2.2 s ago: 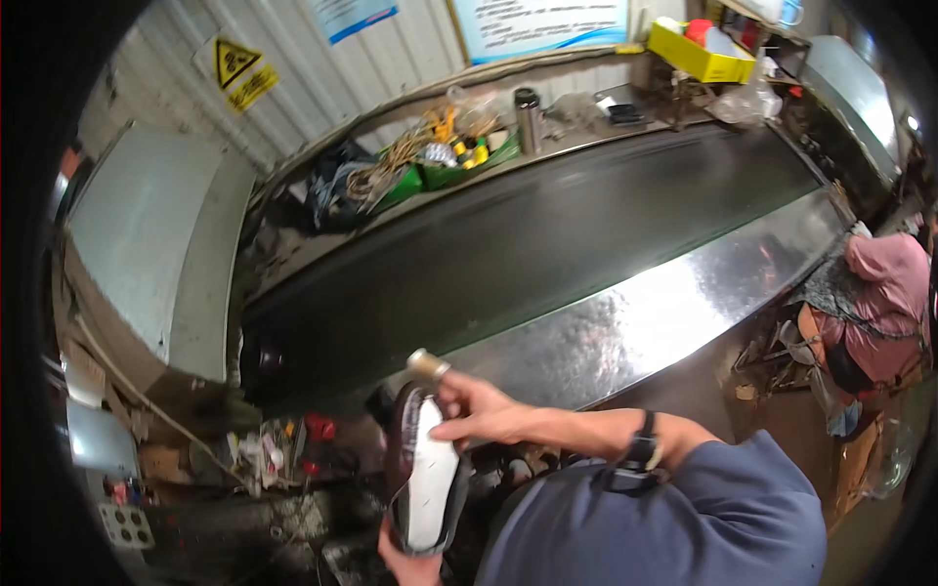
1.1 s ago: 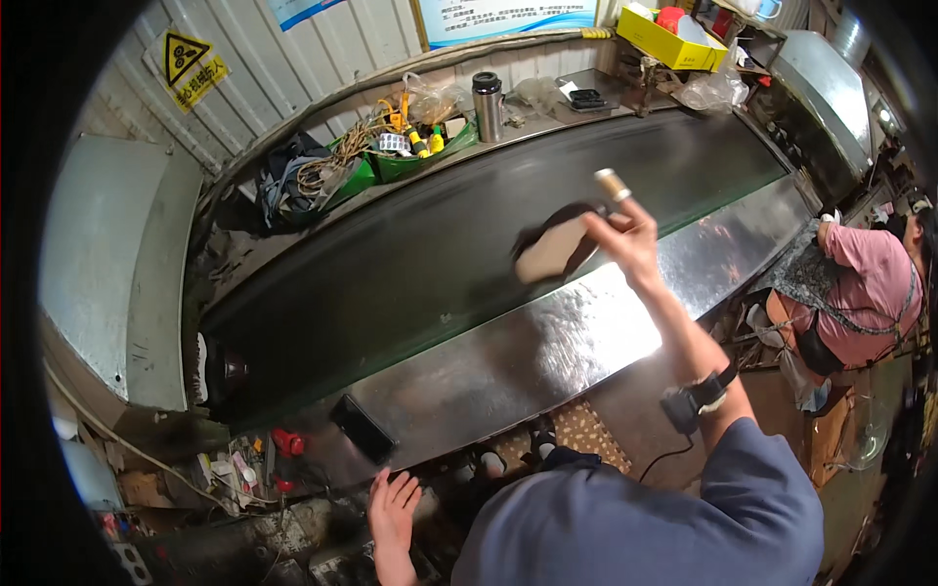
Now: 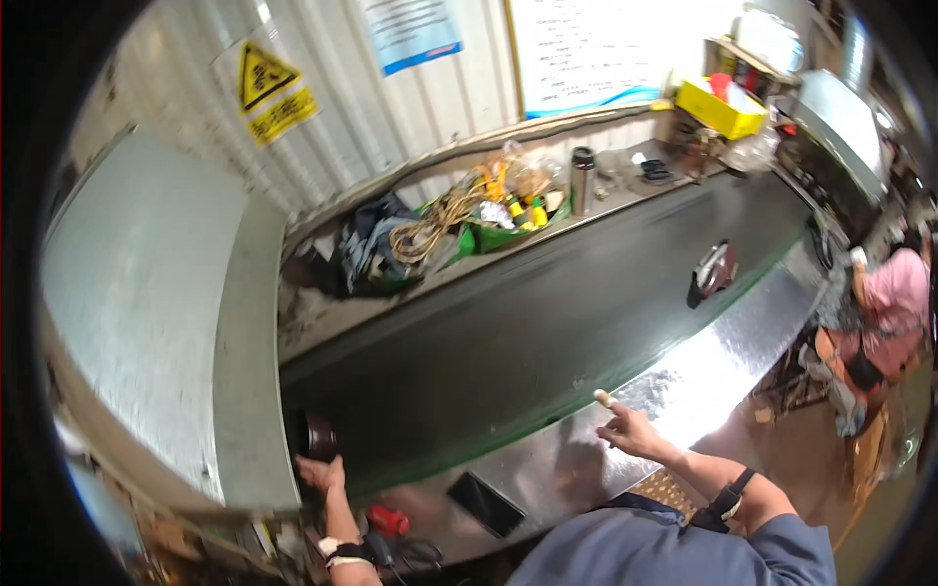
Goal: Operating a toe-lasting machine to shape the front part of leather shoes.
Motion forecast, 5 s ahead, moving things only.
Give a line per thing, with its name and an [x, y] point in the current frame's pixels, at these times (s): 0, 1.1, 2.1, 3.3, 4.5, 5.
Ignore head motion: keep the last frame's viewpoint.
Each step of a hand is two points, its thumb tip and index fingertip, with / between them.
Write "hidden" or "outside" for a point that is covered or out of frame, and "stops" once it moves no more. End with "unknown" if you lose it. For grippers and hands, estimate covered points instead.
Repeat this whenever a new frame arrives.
brown leather shoe upper: [315, 437] [492, 408] [641, 426] [629, 471] hidden hidden
green shoe last: hidden hidden [568, 460] [648, 487] outside outside
left hand: [341, 456]/[299, 453] [324, 453]/[305, 453] [605, 468]/[604, 459] [578, 444]/[551, 450] unknown
right hand: [601, 433]/[604, 399] [558, 416]/[553, 407] [684, 408]/[664, 400] [657, 500]/[650, 467] outside outside

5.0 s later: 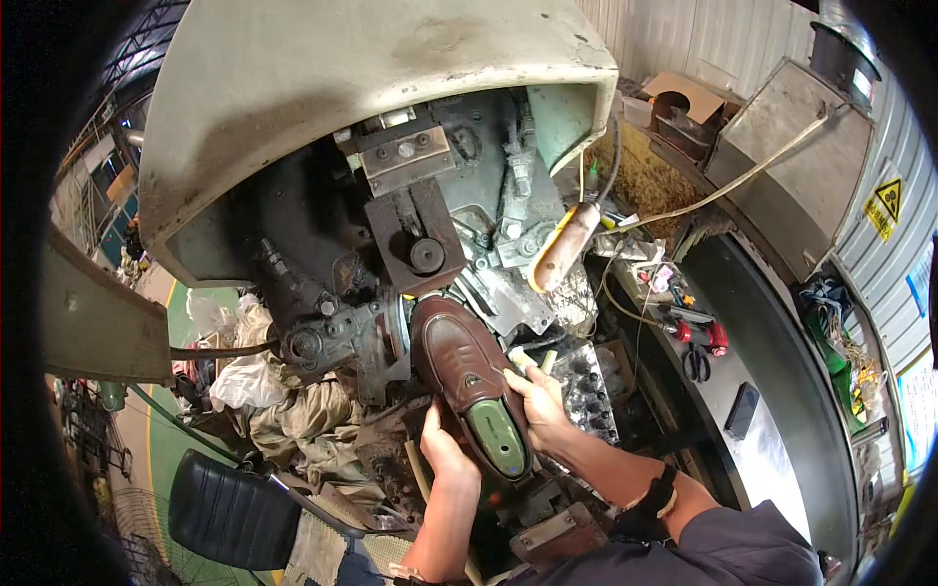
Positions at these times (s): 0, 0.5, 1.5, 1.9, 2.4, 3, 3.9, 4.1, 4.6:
brown leather shoe upper: [466, 375] [464, 373] [467, 379] [466, 363] [474, 370] [462, 380] [467, 390] stops
green shoe last: [495, 434] [497, 436] [497, 438] [498, 424] [497, 402] [455, 405] stops
left hand: [434, 398]/[451, 384] [433, 399]/[450, 385] [376, 459]/[387, 459] [425, 440]/[422, 430] [529, 419]/[464, 385] [495, 410]/[436, 373] [483, 410]/[423, 377] stops
right hand: [507, 369]/[504, 360] [504, 371]/[504, 352] [519, 383]/[514, 384] [560, 401]/[562, 391] [631, 408]/[626, 390] [741, 468]/[749, 453] [752, 487]/[756, 477] [753, 486]/[751, 487] [757, 481]/[756, 483]

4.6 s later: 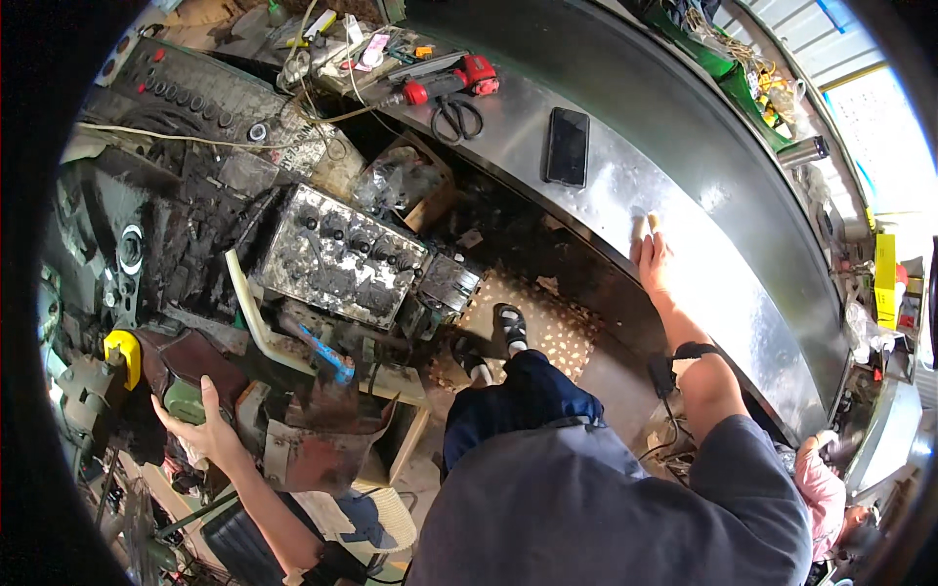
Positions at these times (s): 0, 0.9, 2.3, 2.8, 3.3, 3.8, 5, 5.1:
brown leather shoe upper: [188, 369] [185, 373] [588, 289] [699, 267] [808, 294] stops
green shoe last: [185, 400] [180, 402] [541, 290] [638, 260] hidden hidden hidden hidden
left hand: [199, 379]/[156, 394] [194, 378]/[154, 396] [495, 269]/[534, 273] [613, 226]/[631, 243] [528, 231]/[515, 235] [563, 116]/[555, 122] [532, 21]/[527, 18] [549, 23]/[541, 23]
right hand: [649, 237]/[651, 239] [641, 246]/[644, 254] [701, 282]/[683, 234] [775, 283]/[779, 246] [793, 287]/[803, 285] [623, 275]/[645, 240] [632, 118]/[646, 125] [635, 107]/[648, 126]

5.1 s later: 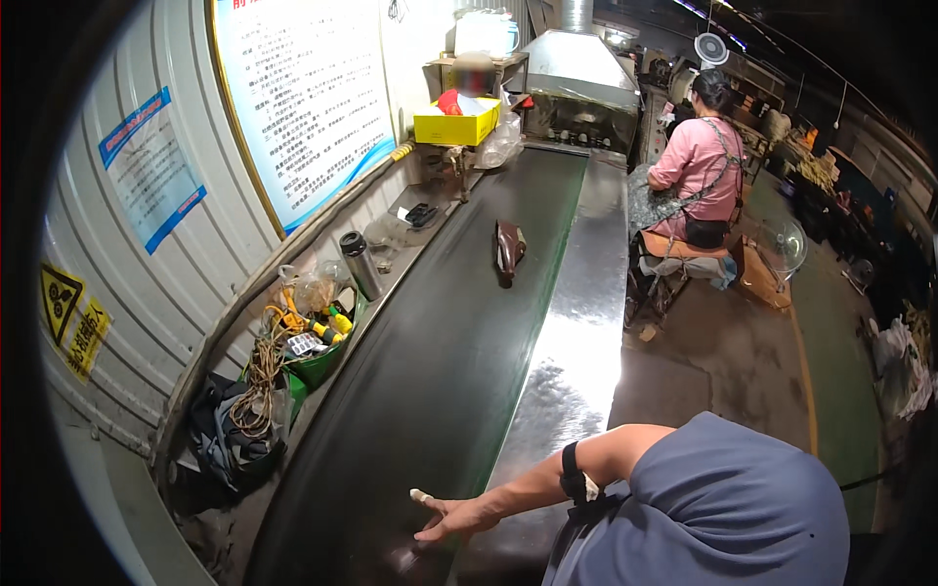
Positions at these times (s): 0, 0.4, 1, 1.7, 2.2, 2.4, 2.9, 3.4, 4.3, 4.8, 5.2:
brown leather shoe upper: hidden [458, 504] [507, 462] [527, 403] [530, 490] [526, 487] [567, 482] [570, 518] hidden hidden hidden
green shoe last: hidden hidden outside [543, 475] [581, 479] [582, 475] [613, 464] [638, 490] hidden hidden hidden
left hand: outside outside outside [606, 471]/[599, 465] [472, 502]/[478, 505] [461, 500]/[464, 505] [521, 476]/[504, 500] [521, 536]/[525, 549] unknown
right hand: [425, 536]/[418, 498] [473, 474]/[460, 458] [543, 425]/[530, 430] [582, 379]/[559, 379] [621, 481]/[605, 488] [598, 492]/[578, 472] [632, 473]/[598, 456] [628, 485]/[574, 466] unknown

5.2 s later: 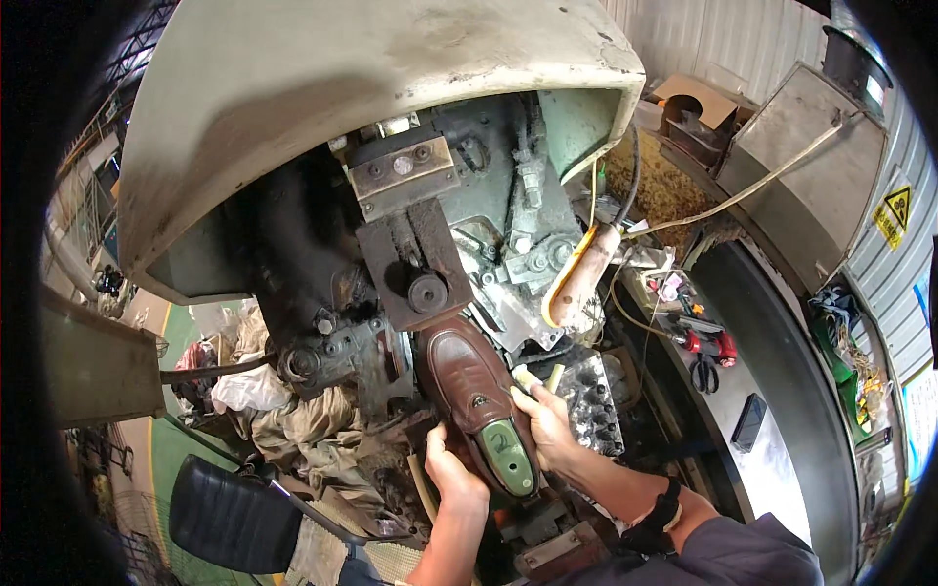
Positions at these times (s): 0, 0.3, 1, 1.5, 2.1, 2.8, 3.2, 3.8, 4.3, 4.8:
brown leather shoe upper: [472, 393] [470, 393] [470, 394] [464, 394] [464, 394] [464, 394] [471, 392] [462, 406] [470, 406] [455, 409]
green shoe last: [504, 454] [504, 456] [502, 457] [498, 458] [498, 458] [498, 458] [501, 447] [486, 440] [494, 441] [477, 443]
left hand: [437, 421]/[456, 408] [439, 423]/[448, 417] [439, 416]/[455, 403] [379, 502]/[385, 500] [395, 533]/[398, 535] [414, 521]/[411, 515] [479, 446]/[411, 417] [487, 435]/[415, 409] [491, 435]/[415, 410] [473, 436]/[404, 409]
right hand: [514, 388]/[511, 373] [510, 389]/[508, 371] [510, 380]/[507, 370] [623, 426]/[642, 407] [621, 461]/[629, 455] [622, 431]/[625, 423] [552, 440]/[541, 423] [545, 443]/[547, 445] [543, 444]/[546, 446] [538, 440]/[540, 442]

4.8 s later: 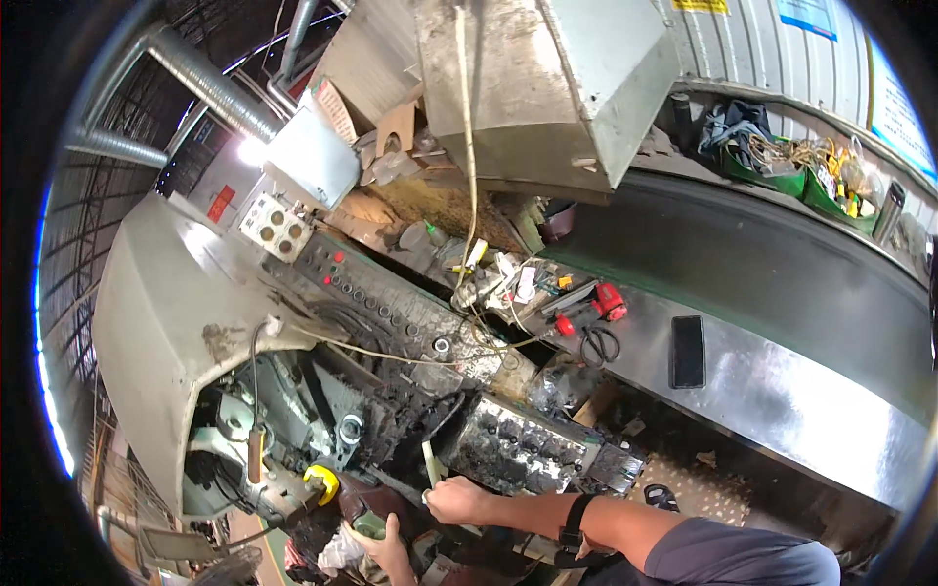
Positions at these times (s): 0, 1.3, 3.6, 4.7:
brown leather shoe upper: [369, 507] [360, 492] [900, 364] [895, 346]
green shoe last: [371, 526] [393, 495] hidden hidden
brown leather shoe upper: [557, 223] [557, 223] [557, 223] [655, 246]
left hand: [392, 518]/[344, 519] [398, 522]/[373, 510] [631, 445]/[617, 429] [671, 246]/[661, 246]
right hand: [431, 505]/[442, 503] [442, 487]/[436, 468] [870, 338]/[879, 323] [779, 298]/[776, 302]

